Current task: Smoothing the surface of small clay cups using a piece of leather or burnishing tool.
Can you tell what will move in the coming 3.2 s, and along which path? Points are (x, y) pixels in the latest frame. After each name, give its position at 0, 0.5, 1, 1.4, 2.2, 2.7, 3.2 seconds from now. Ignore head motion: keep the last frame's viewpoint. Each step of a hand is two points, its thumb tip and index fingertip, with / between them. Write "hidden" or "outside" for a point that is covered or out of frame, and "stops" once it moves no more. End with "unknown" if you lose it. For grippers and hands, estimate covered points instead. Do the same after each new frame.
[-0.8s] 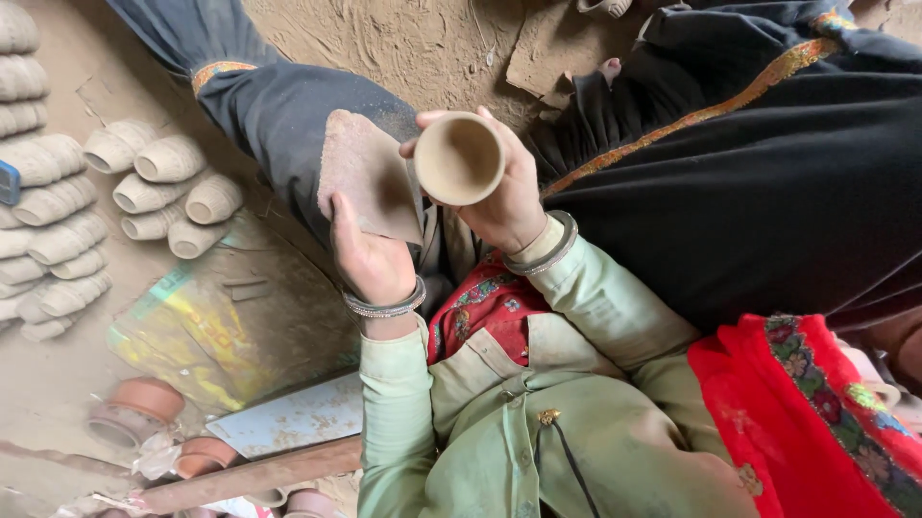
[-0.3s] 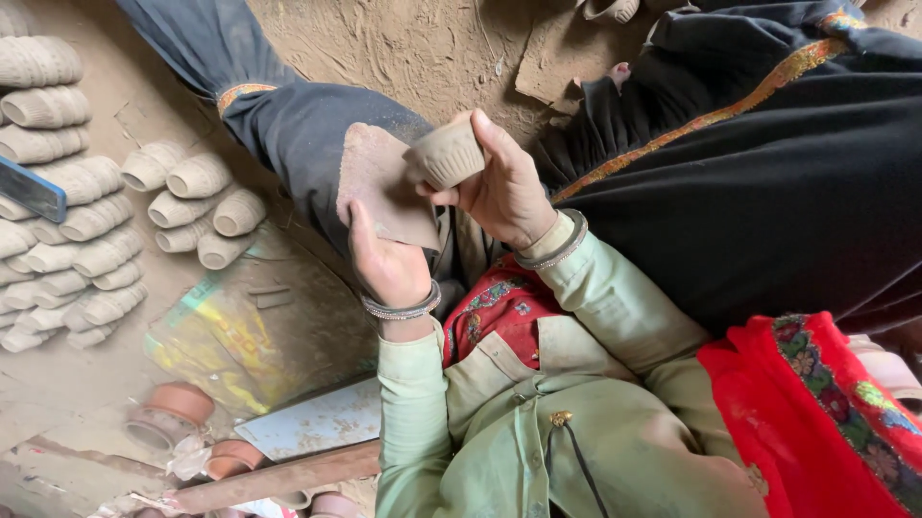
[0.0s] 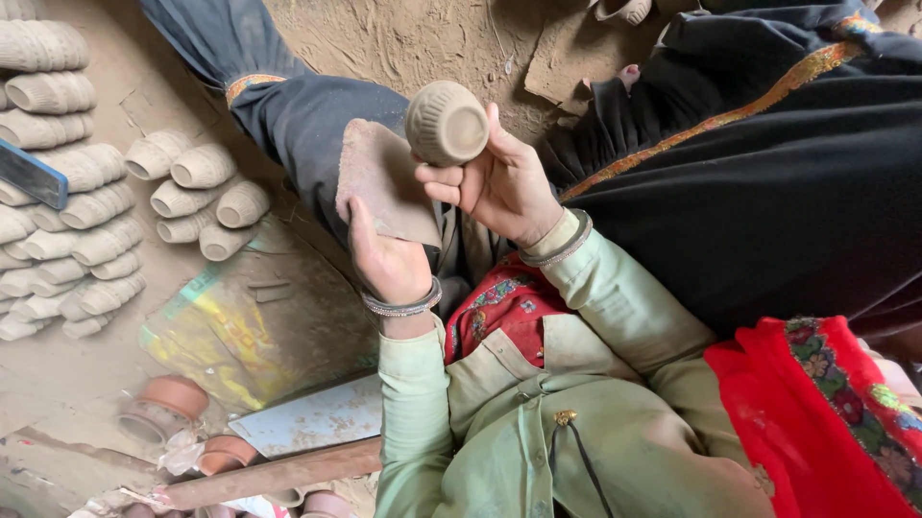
small ribbed clay cup: (447, 124) (454, 119) (403, 188) (412, 187) (427, 193) (345, 247) (225, 241)
flat pinkish-brown smoothing sheet: (386, 183) (385, 182) (359, 164) (364, 171) (377, 309) (395, 336) (285, 274)
left hand: (350, 198)/(367, 153) (348, 200)/(359, 158) (328, 198)/(367, 153) (342, 195)/(357, 171) (290, 245)/(355, 206) (318, 275)/(346, 243) (243, 249)/(198, 245)
right hand: (499, 106)/(430, 120) (488, 112)/(435, 112) (423, 236)/(418, 149) (419, 238)/(418, 135) (450, 250)/(419, 141) (413, 271)/(374, 194) (430, 193)/(429, 156)

